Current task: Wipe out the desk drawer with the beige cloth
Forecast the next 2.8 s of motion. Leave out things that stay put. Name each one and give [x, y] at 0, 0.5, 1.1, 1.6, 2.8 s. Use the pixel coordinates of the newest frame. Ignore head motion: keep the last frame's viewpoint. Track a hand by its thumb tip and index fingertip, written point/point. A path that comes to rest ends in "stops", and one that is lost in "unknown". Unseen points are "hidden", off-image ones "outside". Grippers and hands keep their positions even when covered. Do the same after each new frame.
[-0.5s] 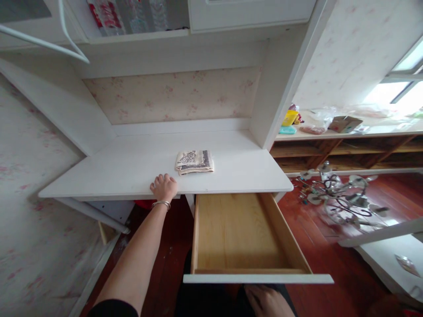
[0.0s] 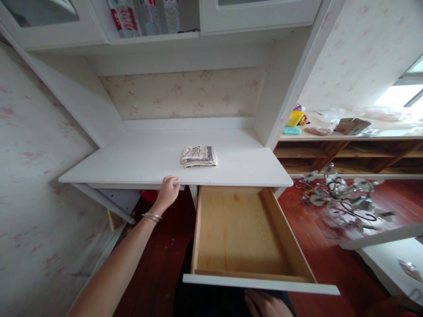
beige patterned cloth: [199, 156] [199, 156] [198, 156] [207, 166] [223, 210]
left hand: [179, 184]/[180, 180] [202, 275]/[208, 274] [201, 281]/[207, 285] [202, 281]/[208, 284] [203, 279]/[208, 278]

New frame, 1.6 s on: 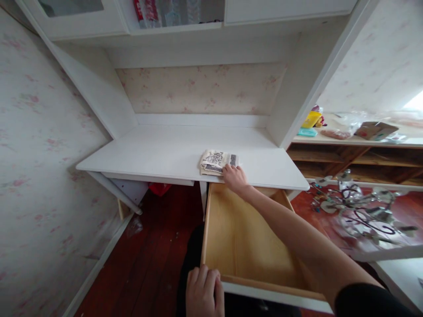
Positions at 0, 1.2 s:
beige patterned cloth: [219, 163] [232, 209]
right hand: [227, 174]/[225, 174] [230, 215]/[225, 204]

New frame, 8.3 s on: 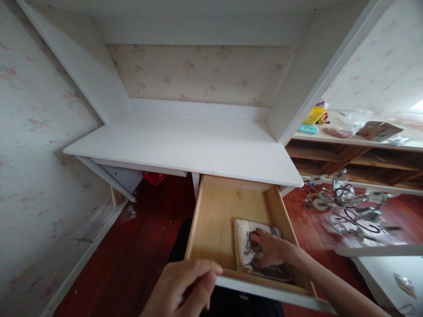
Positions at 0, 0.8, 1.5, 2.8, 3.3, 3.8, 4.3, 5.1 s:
beige patterned cloth: [260, 248] [216, 225] [234, 202] [216, 238] [216, 228] [222, 200] [251, 205] [240, 241]
left hand: [205, 280]/[208, 268] [199, 259]/[203, 265] [200, 259]/[204, 262] [200, 259]/[205, 258] [200, 258]/[204, 259] [200, 260]/[204, 262] [202, 259]/[206, 260] [202, 259]/[206, 259]
right hand: [261, 269]/[252, 244] [204, 237]/[202, 217] [230, 210]/[226, 198] [202, 254]/[203, 236] [208, 242]/[202, 222] [217, 209]/[212, 194] [253, 218]/[246, 201] [239, 265]/[228, 238]

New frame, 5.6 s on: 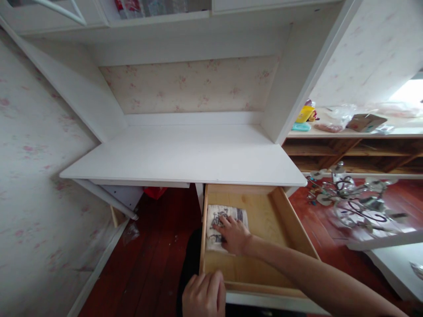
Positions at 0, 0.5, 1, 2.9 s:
beige patterned cloth: [227, 227] [225, 206] [229, 208] hidden
right hand: [223, 245]/[213, 225] [223, 228]/[218, 206] [227, 213]/[221, 215] unknown

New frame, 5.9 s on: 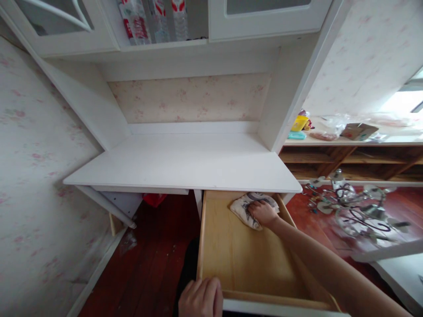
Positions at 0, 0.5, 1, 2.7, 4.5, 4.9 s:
beige patterned cloth: [254, 210] [269, 240] [283, 270] [214, 210] [283, 275] [220, 264]
right hand: [253, 211]/[250, 212] [279, 243]/[276, 244] [286, 272]/[287, 277] [216, 217]/[208, 211] [283, 275]/[279, 276] [214, 256]/[210, 260]

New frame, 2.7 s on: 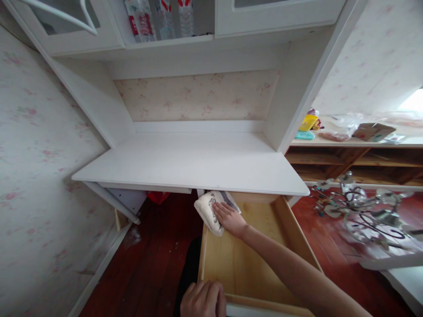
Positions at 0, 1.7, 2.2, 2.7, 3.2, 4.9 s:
beige patterned cloth: [217, 210] [287, 280] [222, 266] [215, 214] [218, 212] [305, 289]
right hand: [219, 217]/[211, 210] [287, 281]/[282, 281] [216, 257]/[212, 261] [212, 206]/[209, 208] [220, 221]/[209, 214] [306, 291]/[306, 296]

